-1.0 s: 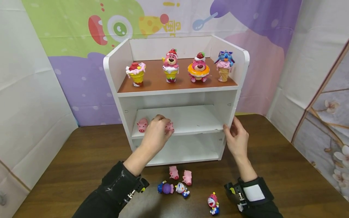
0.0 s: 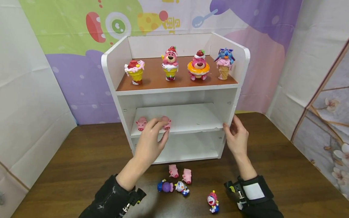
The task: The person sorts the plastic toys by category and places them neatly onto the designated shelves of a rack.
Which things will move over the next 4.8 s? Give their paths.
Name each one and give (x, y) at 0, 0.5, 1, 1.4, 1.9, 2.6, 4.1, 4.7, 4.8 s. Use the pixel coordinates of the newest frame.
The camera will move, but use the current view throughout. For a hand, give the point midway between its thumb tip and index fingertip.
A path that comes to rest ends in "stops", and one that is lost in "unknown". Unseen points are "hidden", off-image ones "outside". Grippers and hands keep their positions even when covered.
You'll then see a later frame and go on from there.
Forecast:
pink pig toy: (173, 171) (173, 171) (174, 171) (174, 171) (173, 171) (172, 171) (174, 169) (188, 157) (190, 153)
left hand: (168, 127) (174, 155) (174, 167) (174, 167) (170, 170) (172, 167) (174, 164) (187, 153) (189, 149)

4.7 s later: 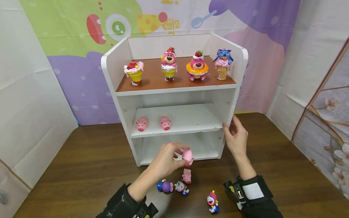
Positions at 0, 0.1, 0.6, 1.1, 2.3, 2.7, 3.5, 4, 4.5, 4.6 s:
pink pig toy: (188, 157) (189, 153) (192, 130) (191, 122) stops
left hand: (187, 153) (188, 149) (191, 127) (190, 119) (190, 117) (190, 136) (142, 132) (127, 125) (129, 122) (130, 122)

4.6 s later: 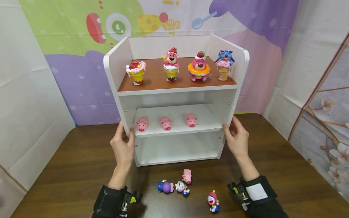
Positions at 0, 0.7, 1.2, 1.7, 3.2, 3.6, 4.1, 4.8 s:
pink pig toy: (187, 176) (187, 176) (187, 176) (186, 178) (194, 176) (194, 175) (193, 175) (208, 158)
right hand: (222, 119) (212, 140) (182, 167) (182, 175) (189, 170) (188, 171) (189, 171) (201, 155)

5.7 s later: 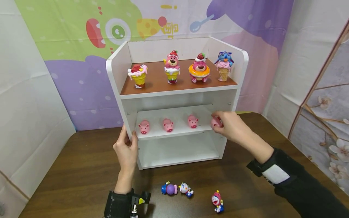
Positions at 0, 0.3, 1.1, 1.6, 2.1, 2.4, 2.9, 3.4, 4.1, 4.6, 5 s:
pink pig toy: (216, 123) (214, 119) (212, 116) (213, 118) stops
Doraemon figure with red hat: (218, 202) (218, 202) (218, 202) (218, 202) (218, 202) (218, 202) (218, 202) (218, 201) (217, 198) (208, 189) (209, 189)
right hand: (210, 121) (208, 117) (208, 117) (208, 114) (210, 124) (207, 147) (208, 177) (209, 194) (211, 191) (204, 184) (204, 185)

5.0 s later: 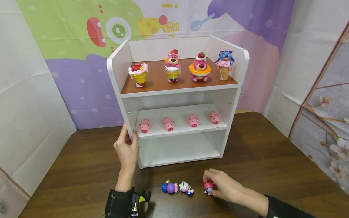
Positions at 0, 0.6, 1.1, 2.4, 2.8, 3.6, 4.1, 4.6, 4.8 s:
Doraemon figure with red hat: (209, 188) (209, 188) (210, 184) (208, 147) stops
right hand: (204, 184) (202, 183) (204, 179) (206, 146) (206, 146) (201, 146) (184, 168) (177, 183) (178, 184)

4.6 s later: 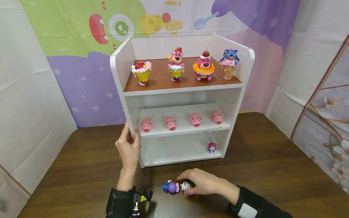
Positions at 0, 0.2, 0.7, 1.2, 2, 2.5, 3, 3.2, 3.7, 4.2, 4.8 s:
Doraemon figure with white hat: (187, 188) (187, 187) (188, 186) (187, 178) (189, 181) (189, 180) (189, 176) (189, 169) (193, 152) (195, 148) (196, 148)
right hand: (179, 183) (179, 184) (182, 182) (183, 173) (185, 177) (185, 177) (185, 172) (185, 165) (188, 150) (190, 146) (192, 145)

